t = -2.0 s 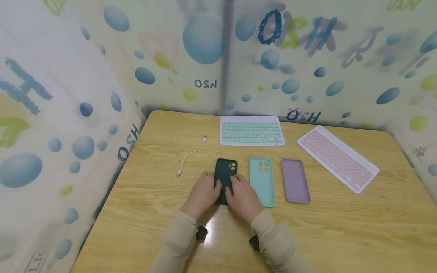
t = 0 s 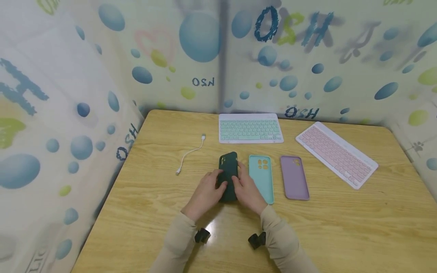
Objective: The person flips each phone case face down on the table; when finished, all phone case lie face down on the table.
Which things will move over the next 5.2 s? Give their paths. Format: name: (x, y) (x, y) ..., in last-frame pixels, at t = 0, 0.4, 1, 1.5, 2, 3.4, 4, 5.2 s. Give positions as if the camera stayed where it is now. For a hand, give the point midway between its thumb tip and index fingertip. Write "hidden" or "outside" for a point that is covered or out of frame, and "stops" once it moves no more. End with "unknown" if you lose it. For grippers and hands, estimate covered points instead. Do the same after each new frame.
left hand: (221, 176) (220, 175) (217, 172) (216, 172) (216, 173) (224, 172) (253, 182) (251, 174)
right hand: (231, 168) (233, 170) (224, 179) (221, 188) (220, 188) (240, 179) (264, 184) (256, 179)

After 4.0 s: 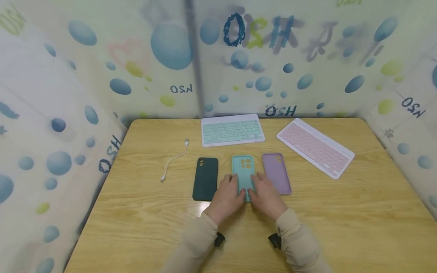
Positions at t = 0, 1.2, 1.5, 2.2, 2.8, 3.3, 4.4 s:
left hand: (236, 182) (233, 174) (234, 175) (240, 188) (240, 192) (238, 191) (235, 191)
right hand: (247, 183) (239, 178) (240, 176) (250, 172) (252, 180) (248, 184) (241, 190)

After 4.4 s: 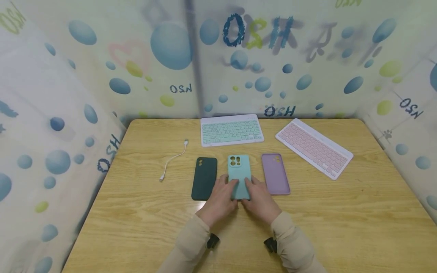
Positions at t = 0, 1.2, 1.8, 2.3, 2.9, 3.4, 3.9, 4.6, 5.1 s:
left hand: (234, 191) (264, 187) (269, 189) (268, 189) (273, 180) (279, 182) (277, 186) (271, 183) (270, 187)
right hand: (240, 190) (282, 180) (280, 182) (280, 183) (279, 185) (277, 179) (284, 178) (288, 177) (281, 184)

